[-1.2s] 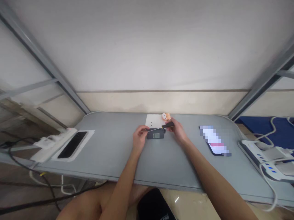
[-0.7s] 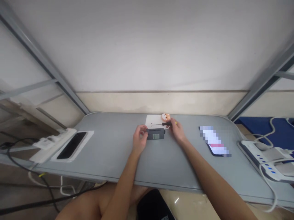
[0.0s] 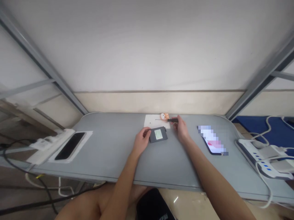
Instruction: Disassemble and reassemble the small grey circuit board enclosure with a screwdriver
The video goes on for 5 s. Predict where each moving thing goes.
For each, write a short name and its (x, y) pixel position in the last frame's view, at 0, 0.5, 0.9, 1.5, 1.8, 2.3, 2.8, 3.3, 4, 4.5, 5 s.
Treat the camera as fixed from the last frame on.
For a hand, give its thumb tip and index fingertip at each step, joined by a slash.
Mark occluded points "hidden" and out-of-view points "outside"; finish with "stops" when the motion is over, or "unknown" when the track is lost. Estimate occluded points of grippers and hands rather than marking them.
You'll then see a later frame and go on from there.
black and yellow screwdriver: (170, 120) (173, 120) (176, 119) (177, 122) (179, 123) (181, 123) (179, 123) (180, 123) (163, 123) (162, 124) (166, 125)
left hand: (150, 131)/(151, 130) (157, 145)/(154, 127) (156, 139)/(155, 134) (148, 130)/(151, 135) (151, 132)/(151, 128) (159, 137)/(163, 131) (158, 137)/(163, 131) (158, 136)/(163, 131) (137, 131)/(141, 126) (138, 130)/(142, 128) (142, 130)/(145, 128)
right hand: (178, 115)/(172, 119) (181, 113)/(174, 118) (185, 112)/(178, 118) (185, 113)/(181, 120) (187, 114)/(183, 120) (187, 115)/(183, 120) (187, 115)/(182, 121) (189, 115)/(183, 121) (167, 120)/(163, 123) (166, 120)/(162, 123) (173, 116)/(168, 122)

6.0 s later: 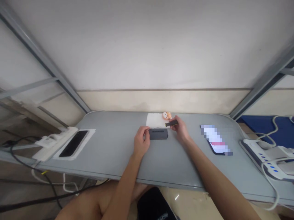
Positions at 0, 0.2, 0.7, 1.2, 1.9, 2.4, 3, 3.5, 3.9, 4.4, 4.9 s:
black and yellow screwdriver: (169, 124) (168, 125) (168, 124) (165, 123) (181, 119) (170, 135) (177, 136) (179, 132) (179, 127) (168, 135) (167, 125)
left hand: (147, 130)/(151, 130) (147, 131)/(151, 130) (147, 132)/(152, 131) (148, 135)/(153, 132) (154, 135)/(155, 133) (152, 130)/(154, 127) (155, 135)/(157, 132) (169, 148)/(169, 143) (157, 134)/(157, 138) (151, 122)/(151, 124) (149, 122)/(152, 121)
right hand: (175, 116)/(170, 122) (175, 116)/(170, 122) (175, 116)/(170, 122) (170, 117)/(166, 123) (191, 115)/(184, 118) (167, 129)/(169, 138) (175, 127)/(177, 135) (182, 120)/(180, 129) (184, 117)/(181, 123) (168, 127)/(168, 136) (174, 118)/(169, 123)

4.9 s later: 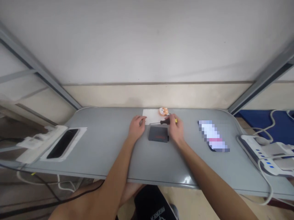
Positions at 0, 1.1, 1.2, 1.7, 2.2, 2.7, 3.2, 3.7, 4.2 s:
black and yellow screwdriver: (164, 122) (165, 119) (165, 119) (164, 120) (168, 116) (163, 118) (161, 120) (168, 122) (161, 125)
grey enclosure body with circuit board: (158, 134) (158, 134) (158, 134) (158, 134) (158, 135) (157, 136) (155, 138) (151, 140) (142, 138)
grey enclosure cover with red lettering: (158, 134) (158, 134) (158, 134) (158, 134) (159, 134) (157, 136) (155, 137) (151, 139) (142, 138)
left hand: (145, 120)/(147, 118) (137, 120)/(140, 118) (136, 121)/(140, 119) (141, 129)/(145, 126) (153, 140)/(155, 127) (153, 144)/(154, 132) (151, 144)/(152, 132) (147, 136)/(148, 128) (140, 129)/(147, 129)
right hand: (171, 115)/(166, 121) (173, 112)/(166, 117) (173, 112)/(166, 117) (173, 113)/(166, 118) (176, 110)/(169, 115) (166, 116)/(164, 116) (166, 118)/(163, 119) (173, 113)/(168, 120) (165, 117)/(163, 123)

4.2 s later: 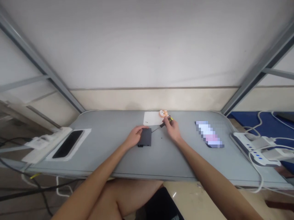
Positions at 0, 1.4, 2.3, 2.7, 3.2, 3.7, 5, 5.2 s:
black and yellow screwdriver: (163, 125) (172, 125) (167, 123) (167, 121) (168, 121) (177, 122) (163, 131) (166, 129)
grey enclosure body with circuit board: (145, 137) (148, 138) (155, 139) (155, 139) (155, 139) (155, 139) (153, 140) (152, 140)
grey enclosure cover with red lettering: (145, 137) (148, 138) (155, 138) (155, 138) (155, 138) (155, 138) (159, 140) (163, 140)
left hand: (143, 129)/(149, 129) (148, 132)/(150, 129) (154, 131)/(154, 129) (148, 123)/(148, 125) (149, 119)/(149, 121) (152, 137)/(153, 128) (154, 150)/(152, 132) (152, 146)/(152, 132)
right hand: (166, 116)/(164, 123) (175, 116)/(173, 121) (170, 113)/(168, 119) (172, 113)/(168, 118) (173, 113)/(170, 118) (179, 112)/(177, 119) (159, 127)/(160, 133) (162, 124)/(163, 130)

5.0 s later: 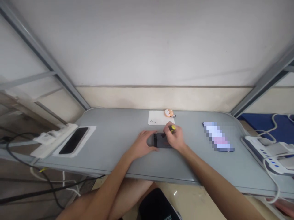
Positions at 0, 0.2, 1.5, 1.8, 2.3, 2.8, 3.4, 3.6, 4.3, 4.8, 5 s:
black and yellow screwdriver: (169, 131) (172, 129) (175, 127) (176, 129) (178, 123) (178, 121) (164, 127) (163, 128) (161, 129) (157, 124) (151, 121)
grey enclosure cover with red lettering: (165, 141) (170, 140) (180, 143) (183, 137) stops
left hand: (158, 150)/(157, 131) (156, 146)/(157, 131) (156, 143)/(159, 135) (164, 147)/(164, 141) (159, 125)/(159, 126) (160, 119)/(160, 121) (149, 133)/(152, 133) stops
right hand: (164, 127)/(165, 133) (168, 124)/(169, 130) (172, 122)/(175, 128) (176, 120)/(177, 125) (183, 115)/(180, 120) (183, 114)/(180, 119) (164, 120)/(165, 126) (164, 120)/(164, 126) (160, 123)/(161, 128) (154, 120)/(152, 115) (150, 117)/(147, 111)

